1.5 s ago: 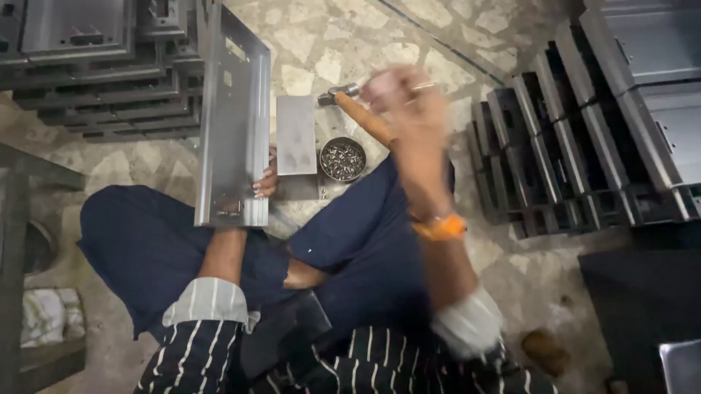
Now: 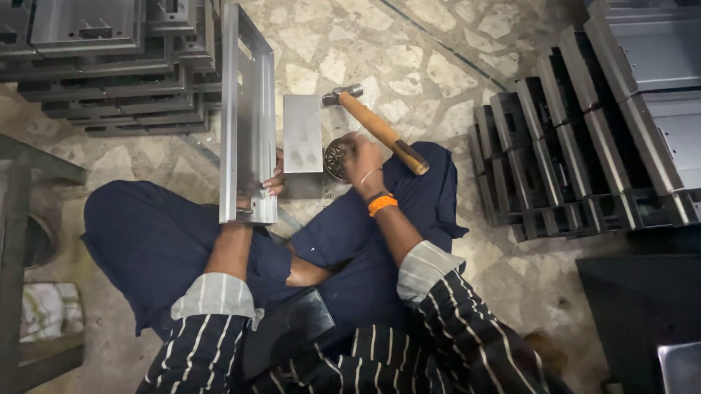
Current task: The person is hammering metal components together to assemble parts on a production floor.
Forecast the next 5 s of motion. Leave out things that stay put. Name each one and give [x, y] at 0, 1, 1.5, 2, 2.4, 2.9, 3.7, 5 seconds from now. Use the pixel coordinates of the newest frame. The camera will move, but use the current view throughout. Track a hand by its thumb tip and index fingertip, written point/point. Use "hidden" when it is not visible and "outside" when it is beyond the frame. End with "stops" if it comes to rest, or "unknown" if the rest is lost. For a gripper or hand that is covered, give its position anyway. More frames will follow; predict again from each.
long grey sheet-metal tray with cutouts: [250, 118] [250, 125] [247, 123] [250, 122] [253, 119] [253, 116] [295, 101] [298, 104]
left hand: [249, 156]/[279, 157] [250, 160]/[282, 162] [244, 159]/[280, 161] [253, 156]/[283, 160] [258, 154]/[286, 159] [255, 153]/[283, 155] [282, 120]/[283, 136] [287, 124]/[287, 129]
right hand: [347, 147]/[344, 141] [302, 170]/[299, 153] [313, 171]/[323, 166] [321, 169]/[320, 162] [319, 169]/[320, 153] [323, 168]/[329, 154] [323, 182]/[333, 160] [327, 182]/[335, 163]

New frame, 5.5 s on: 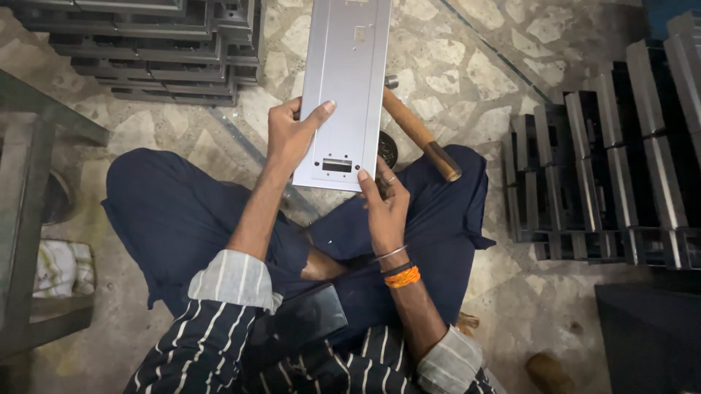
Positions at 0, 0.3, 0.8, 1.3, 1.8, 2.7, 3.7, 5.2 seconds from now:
wooden-handled hammer: [416, 129] [416, 129] [416, 129] [416, 129] [416, 129] [411, 102] [401, 168] [390, 202]
right hand: [361, 174]/[371, 155] [361, 174]/[372, 154] [361, 174]/[372, 154] [360, 177]/[369, 156] [361, 176]/[369, 156] [409, 123]/[422, 118] [386, 195]/[398, 190] [378, 228]/[390, 220]

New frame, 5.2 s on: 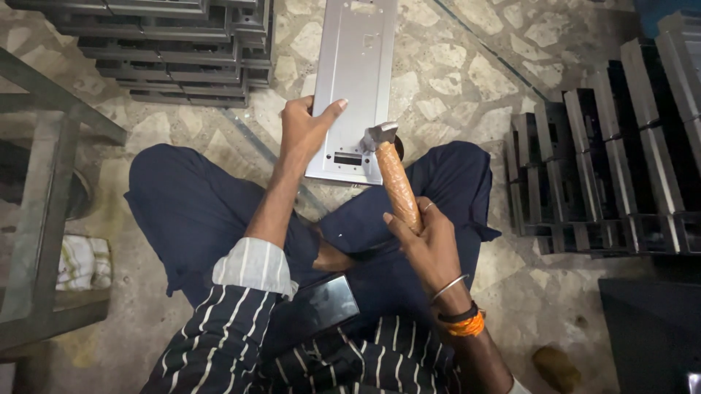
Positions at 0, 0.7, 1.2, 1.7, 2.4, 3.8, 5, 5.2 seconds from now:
wooden-handled hammer: [399, 186] [397, 187] [375, 182] [370, 176] [415, 139] [601, 102] [428, 113] [418, 120]
right hand: [386, 217]/[397, 210] [385, 219]/[396, 212] [369, 211]/[387, 203] [368, 204]/[390, 203] [404, 181]/[419, 172] [484, 141]/[483, 137] [415, 118]/[431, 115] [420, 130]/[420, 111]

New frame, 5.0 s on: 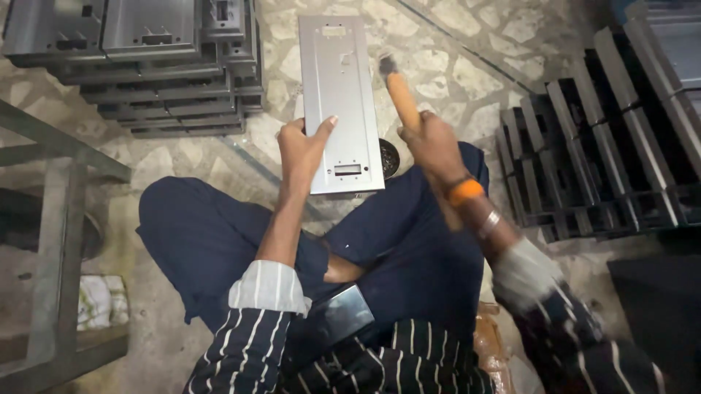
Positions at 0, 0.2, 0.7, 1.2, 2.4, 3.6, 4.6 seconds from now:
long grey sheet-metal tray with cutouts: [341, 103] [338, 103] [338, 94] [290, 99] [279, 112] stops
left hand: [332, 121]/[322, 125] [330, 122]/[321, 128] [328, 117]/[324, 122] [280, 141]/[316, 126] [282, 143]/[320, 130] [281, 139]/[320, 128] [283, 144]/[319, 130]
right hand: [401, 128]/[416, 123] [409, 138]/[406, 120] [379, 111]/[371, 134] [374, 163]/[375, 143] [366, 128]/[366, 125] [346, 152]/[338, 136] [363, 153]/[362, 145]

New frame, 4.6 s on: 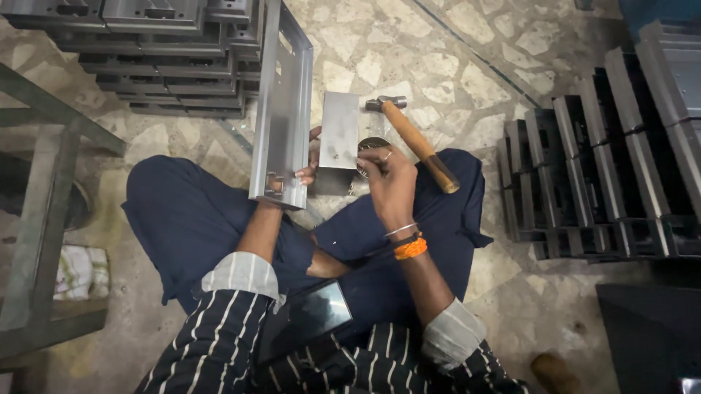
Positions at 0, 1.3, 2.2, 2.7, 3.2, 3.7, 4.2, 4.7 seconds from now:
long grey sheet-metal tray with cutouts: [283, 106] [281, 107] [276, 90] [348, 61] [374, 86] [376, 90] [349, 70] [342, 83]
left hand: [282, 141]/[321, 130] [279, 137]/[320, 126] [282, 133]/[310, 117] [291, 113]/[359, 113] [355, 116]/[356, 100] [308, 70]/[335, 58] [324, 73]/[326, 55] [329, 108]/[325, 89]
right hand: [362, 161]/[361, 154] [335, 159]/[334, 153] [347, 138]/[350, 133] [371, 101]/[383, 52] [400, 152]/[405, 123] [407, 153]/[394, 151] [382, 122]/[382, 102] [371, 142]/[373, 124]

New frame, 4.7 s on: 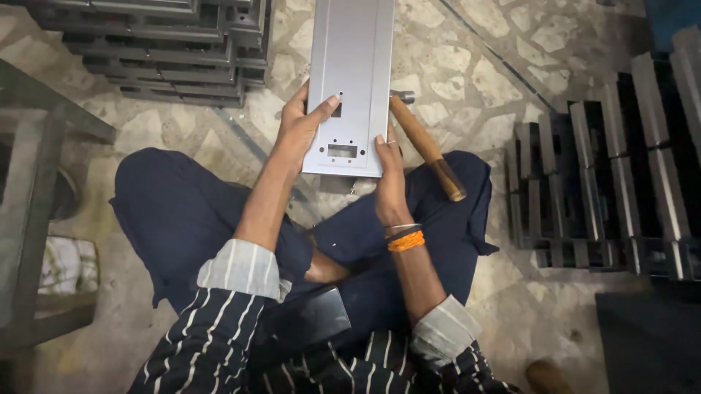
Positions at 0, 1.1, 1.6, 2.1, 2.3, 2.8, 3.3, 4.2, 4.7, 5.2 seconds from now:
long grey sheet-metal tray with cutouts: [350, 72] [354, 79] [353, 79] [353, 78] [353, 78] [354, 79] [358, 85] [362, 83] stops
wooden-handled hammer: [423, 142] [423, 142] [423, 142] [423, 142] [423, 142] [423, 142] [430, 151] [411, 238] [391, 248] [423, 287]
left hand: [335, 99]/[332, 78] [341, 103]/[338, 85] [340, 106]/[337, 90] [340, 104]/[337, 86] [340, 104]/[336, 85] [342, 104]/[338, 86] [346, 114]/[342, 95] [349, 111]/[346, 92] stops
right hand: [379, 138]/[380, 117] [381, 137]/[379, 119] [382, 135]/[380, 118] [381, 136]/[378, 119] [382, 135]/[379, 119] [383, 134]/[378, 118] [404, 125]/[413, 112] [396, 214]/[408, 206] [377, 214]/[396, 203] [384, 198]/[404, 185]

